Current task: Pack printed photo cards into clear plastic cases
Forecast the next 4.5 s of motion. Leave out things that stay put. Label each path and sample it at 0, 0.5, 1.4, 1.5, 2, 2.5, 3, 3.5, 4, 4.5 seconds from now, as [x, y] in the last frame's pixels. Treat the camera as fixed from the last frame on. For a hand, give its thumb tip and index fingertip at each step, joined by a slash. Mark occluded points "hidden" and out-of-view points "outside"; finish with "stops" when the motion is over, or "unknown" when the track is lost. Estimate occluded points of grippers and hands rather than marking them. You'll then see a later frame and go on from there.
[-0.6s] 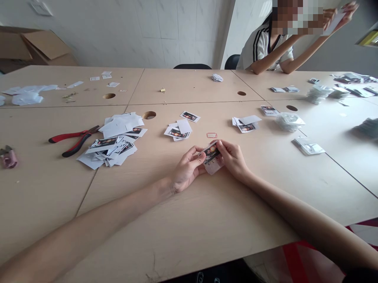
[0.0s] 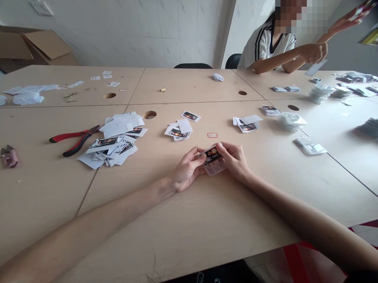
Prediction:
right hand: [216, 145]/[216, 157] [219, 144]/[216, 156] [210, 158]/[209, 154] [207, 159]/[209, 154] [203, 163]/[210, 152] [216, 148]/[216, 157] [206, 159]/[213, 154] [216, 143]/[222, 157] [209, 149]/[218, 158] [219, 141]/[225, 158]

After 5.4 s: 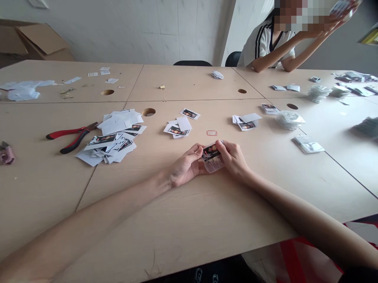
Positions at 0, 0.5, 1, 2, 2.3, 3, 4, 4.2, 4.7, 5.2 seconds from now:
clear plastic case with photo label: [213, 158] [212, 158] [213, 156] [213, 157] [213, 155] [213, 157] [214, 164] [215, 164] [213, 162] [204, 152]
left hand: [204, 148]/[208, 154] [204, 149]/[209, 152] [202, 147]/[208, 151] [204, 147]/[216, 150] [206, 150]/[210, 153] [204, 149]/[210, 153] [211, 157]/[211, 155] [213, 162]/[212, 156] [206, 152]/[205, 155] [198, 148]/[194, 149]
right hand: [217, 142]/[221, 155] [215, 142]/[219, 156] [214, 144]/[211, 152] [209, 147]/[215, 149] [202, 156]/[215, 145] [204, 156]/[215, 152] [214, 144]/[220, 158] [215, 144]/[219, 158] [215, 142]/[212, 151] [199, 161]/[205, 135]

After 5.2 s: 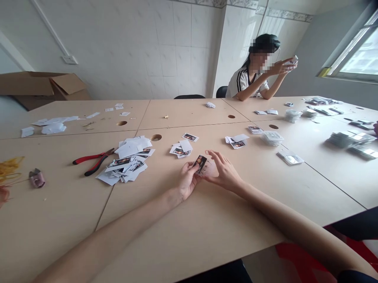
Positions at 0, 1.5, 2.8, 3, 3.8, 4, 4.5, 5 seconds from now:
clear plastic case with photo label: [206, 167] hidden [283, 156] stops
clear plastic case with small metal parts: hidden [271, 138] [271, 138] [272, 137] [275, 133] [267, 127] [206, 174] [208, 173]
left hand: [201, 164]/[198, 165] [210, 174]/[210, 167] [208, 175]/[209, 171] [207, 174]/[209, 170] [207, 175]/[210, 170] [208, 174]/[210, 169] stops

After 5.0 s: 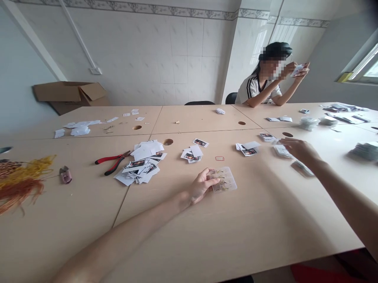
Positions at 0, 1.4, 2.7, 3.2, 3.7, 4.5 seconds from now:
clear plastic case with small metal parts: [223, 179] [211, 175] [211, 185] stops
printed photo sticker card: [189, 156] [189, 156] [191, 157] [194, 161] [196, 160] [208, 163]
left hand: [221, 180]/[219, 173] [203, 180]/[209, 176] [199, 168]/[204, 167] [198, 166]/[201, 161] [193, 165]/[196, 162] [201, 167]/[203, 172]
right hand: [286, 147]/[279, 147] [220, 185]/[211, 182] [220, 188]/[213, 180] [221, 187]/[213, 184] [221, 187]/[214, 185] [222, 180]/[216, 167]

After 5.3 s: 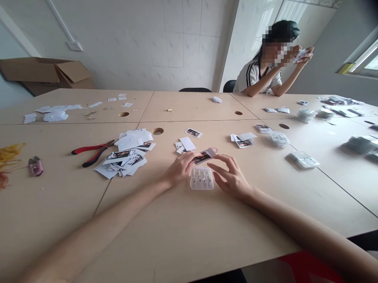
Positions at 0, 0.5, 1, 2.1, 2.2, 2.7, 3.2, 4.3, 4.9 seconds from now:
printed photo sticker card: [204, 156] [201, 157] [202, 158] [199, 155] [199, 155] [200, 156] [198, 157] [198, 158] [196, 156]
left hand: [194, 161]/[203, 157] [194, 164]/[204, 151] [195, 165]/[205, 159] [197, 162]/[201, 151] [197, 162]/[201, 151] [198, 166]/[205, 159] [199, 169]/[207, 156] [197, 161]/[197, 144] [199, 158]/[195, 145]

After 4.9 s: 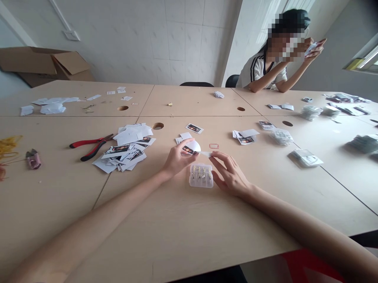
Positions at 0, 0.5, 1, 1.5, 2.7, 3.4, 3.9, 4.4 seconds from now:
printed photo sticker card: [196, 152] [203, 152] [200, 157] [200, 159] [206, 152] [225, 154] [222, 157] [219, 158]
white backing paper: [193, 145] [192, 144] [189, 143] [187, 143] [188, 146] [189, 147] [165, 127] hidden
left hand: [200, 155]/[195, 141] [191, 147]/[195, 137] [189, 147]/[188, 137] [189, 147]/[186, 138] [194, 152]/[192, 139] [194, 154]/[192, 140] [167, 132]/[156, 120] [151, 110]/[144, 107]
right hand: [216, 172]/[209, 157] [218, 173]/[211, 158] [217, 177]/[204, 167] [217, 176]/[206, 166] [221, 160]/[213, 149] [221, 157]/[222, 155] stops

